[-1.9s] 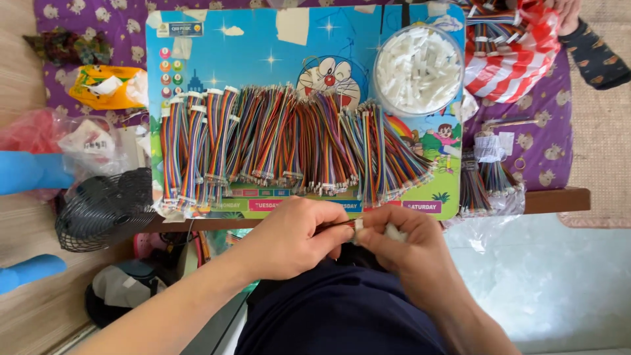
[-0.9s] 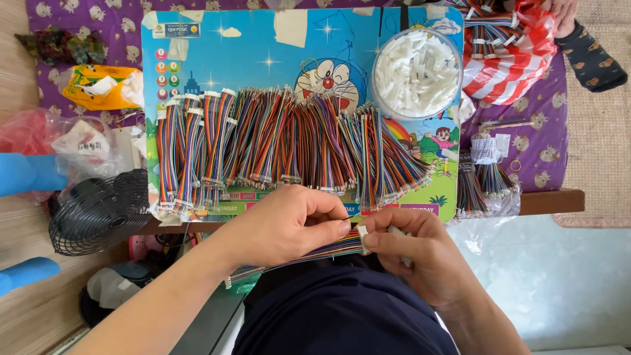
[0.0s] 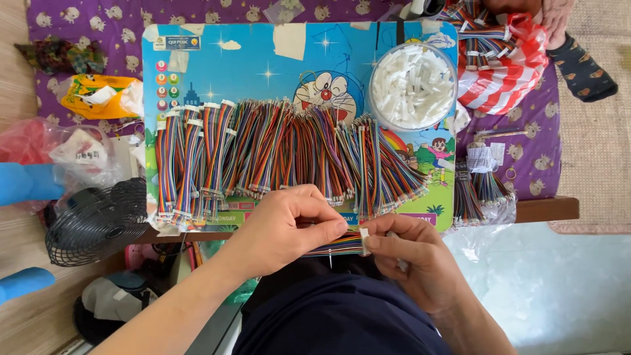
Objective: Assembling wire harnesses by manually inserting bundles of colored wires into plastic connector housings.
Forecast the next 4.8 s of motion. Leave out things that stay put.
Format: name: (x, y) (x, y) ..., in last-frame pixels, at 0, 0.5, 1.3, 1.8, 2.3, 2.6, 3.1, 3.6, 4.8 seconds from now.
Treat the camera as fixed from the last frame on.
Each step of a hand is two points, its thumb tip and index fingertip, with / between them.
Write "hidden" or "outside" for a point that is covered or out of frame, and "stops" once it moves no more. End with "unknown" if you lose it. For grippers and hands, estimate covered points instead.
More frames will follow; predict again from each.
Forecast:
rainbow ribbon cable with white connector: (315, 249) (318, 254) (328, 248) (335, 243) (314, 236) (252, 210) (192, 157) (194, 162) (194, 162)
rainbow ribbon cable: hidden hidden hidden hidden hidden hidden (367, 171) (361, 182) (339, 194)
left hand: (344, 228)/(344, 233) (348, 229)/(339, 241) (348, 228)/(338, 237) (349, 225)/(339, 238) (341, 225)/(331, 242) (305, 197)/(309, 202) (202, 135)/(192, 120) (354, 217)/(369, 208) (339, 148)/(354, 142)
right hand: (368, 242)/(363, 232) (369, 244)/(364, 234) (370, 239)/(363, 229) (367, 239)/(362, 230) (354, 241)/(354, 237) (363, 222)/(366, 241) (372, 219)/(382, 222) (386, 232)/(391, 249) (354, 263)/(335, 263)

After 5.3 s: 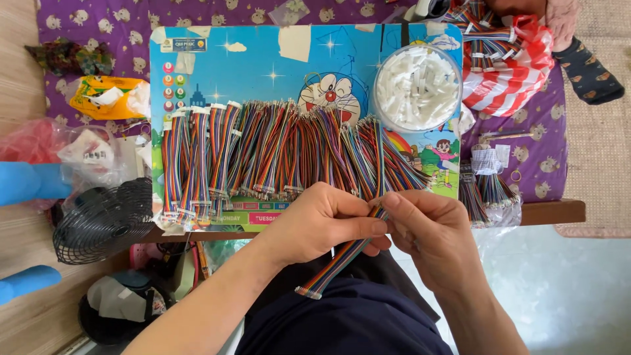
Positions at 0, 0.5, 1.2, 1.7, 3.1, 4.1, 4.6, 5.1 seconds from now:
rainbow ribbon cable: (345, 252) (332, 248) (333, 242) (324, 254) (307, 257) (310, 255) (304, 252) (299, 246)
white plastic connector housing: hidden hidden hidden (381, 222) (373, 244) (373, 247) (365, 244) (361, 240)
handful of white connector housings: hidden hidden hidden (399, 241) (412, 262) (409, 248) (400, 249) (394, 245)
left hand: (386, 229)/(370, 245) (386, 221)/(385, 225) (379, 224)/(378, 232) (364, 244)/(366, 247) (358, 258)/(354, 266) (361, 257)/(350, 266) (357, 250)/(349, 263) (352, 247)/(341, 266)
right hand: (388, 196)/(398, 229) (392, 196)/(377, 199) (401, 197)/(368, 207) (384, 219)/(374, 210) (381, 249)/(370, 237) (373, 251)/(372, 248) (365, 248)/(362, 248) (360, 243)/(359, 244)

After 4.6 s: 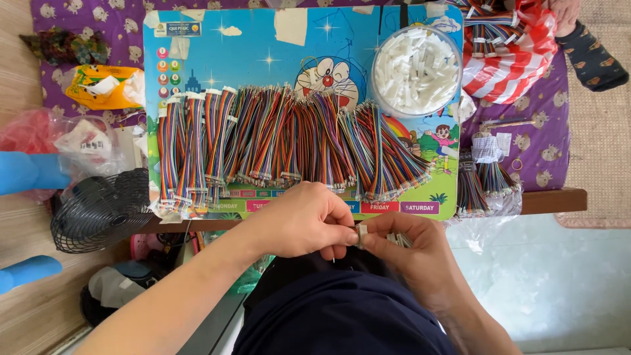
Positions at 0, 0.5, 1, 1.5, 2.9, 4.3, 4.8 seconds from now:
rainbow ribbon cable: (301, 242) (296, 233) (298, 235) (301, 238) (287, 236) (284, 220) (199, 128)
white plastic connector housing: (362, 234) (358, 226) (354, 232) (360, 239) (347, 228) (350, 218) (218, 91)
handful of white connector housings: (397, 239) (392, 235) (388, 238) (390, 246) (381, 236) hidden hidden
left hand: (353, 240)/(346, 253) (349, 236)/(338, 256) (347, 238)/(334, 257) (346, 242)/(328, 265) (337, 234)/(330, 241) (340, 230)/(335, 232) (228, 117)/(212, 94)
right hand: (362, 237)/(360, 238) (357, 233)/(357, 234) (353, 239)/(350, 232) (355, 244)/(351, 239) (352, 232)/(353, 227) (356, 222)/(354, 221) (370, 196)/(386, 199)

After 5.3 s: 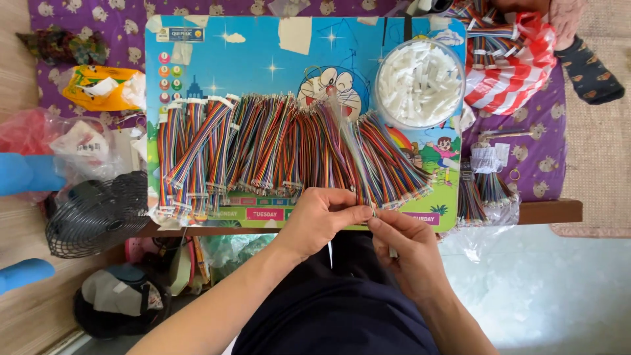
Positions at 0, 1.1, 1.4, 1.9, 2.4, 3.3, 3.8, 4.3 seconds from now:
rainbow ribbon cable: (353, 153) (346, 194) (349, 246) (339, 249) (341, 222) (320, 254) (307, 252) (306, 253)
handful of white connector housings: (392, 250) (417, 236) (427, 230) (416, 229) (407, 228) (394, 254) (408, 259) (406, 261)
left hand: (373, 213)/(367, 220) (344, 149)/(357, 145) (385, 218)/(389, 225) (388, 223)/(379, 235) (373, 207)/(375, 218) (368, 252)/(369, 261) (359, 248)/(353, 257) (358, 249)/(351, 258)
right hand: (372, 220)/(364, 216) (371, 261)/(369, 260) (404, 189)/(382, 216) (387, 193)/(377, 194) (405, 203)/(372, 180) (372, 227)/(359, 224) (381, 242)/(371, 229) (379, 246)/(369, 233)

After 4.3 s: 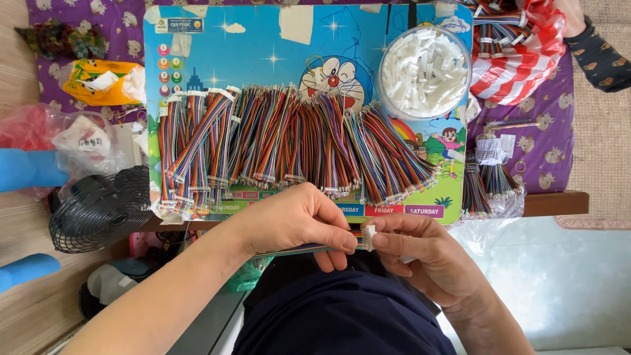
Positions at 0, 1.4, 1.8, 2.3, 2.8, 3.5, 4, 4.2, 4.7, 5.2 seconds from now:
rainbow ribbon cable: (306, 249) (316, 238) (311, 225) (313, 239) (312, 233) (308, 231) (310, 233) (304, 233) (298, 233) (294, 229)
white plastic connector housing: (371, 237) (367, 214) (363, 220) (362, 225) (362, 224) (366, 221) (365, 224) (362, 226) (358, 228) (356, 226)
handful of white connector housings: (406, 257) (398, 225) (395, 230) hidden hidden hidden hidden (397, 234) (392, 234) (392, 232)
left hand: (357, 246)/(351, 255) (357, 226)/(354, 237) (356, 231)/(343, 246) (348, 219)/(342, 236) (348, 208)/(341, 225) (351, 218)/(341, 232) (359, 216)/(329, 237) (354, 228)/(345, 250) (355, 224)/(348, 245) (348, 229)/(343, 241)
right hand: (379, 242)/(369, 229) (370, 216)/(370, 211) (365, 225)/(363, 217) (365, 227)/(360, 218) (366, 228)/(365, 221) (370, 225)/(368, 216) (369, 228)/(367, 221) (363, 230)/(362, 223) stops

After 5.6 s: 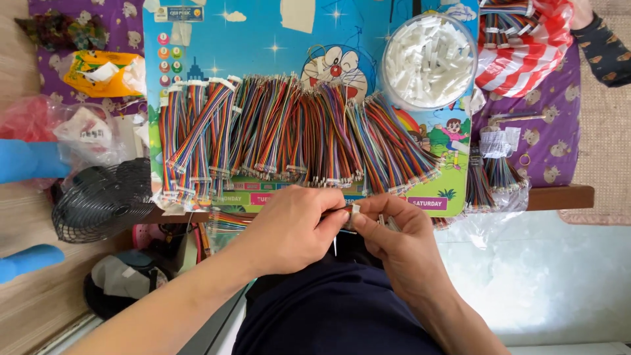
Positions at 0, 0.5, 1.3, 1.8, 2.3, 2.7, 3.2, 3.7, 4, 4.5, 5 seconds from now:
rainbow ribbon cable: (286, 221) (293, 217) (297, 208) (299, 200) (286, 200) (266, 209) (205, 125) stops
rainbow ribbon cable: hidden hidden hidden hidden hidden hidden hidden (387, 144) (388, 145) (391, 157) (400, 133)
white plastic connector housing: (355, 213) (365, 207) (365, 205) (356, 204) (348, 203) (326, 191) (227, 81) stops
left hand: (345, 215)/(331, 226) (352, 231)/(354, 234) (350, 229)/(333, 237) (342, 217)/(331, 223) (343, 216)/(329, 223) (323, 206)/(314, 213) (235, 109)/(225, 98) (342, 176)/(344, 177) (345, 177)/(348, 183) (392, 174)/(389, 185) (399, 208)/(402, 200)
right hand: (355, 217)/(359, 214) (367, 209)/(363, 204) (369, 210)/(364, 204) (362, 210)/(359, 204) (354, 209)/(351, 204) (357, 207)/(353, 212) (390, 194)/(402, 190) (403, 188)/(413, 180) (419, 180)/(420, 187) (414, 210)/(429, 235) (392, 209)/(404, 239)

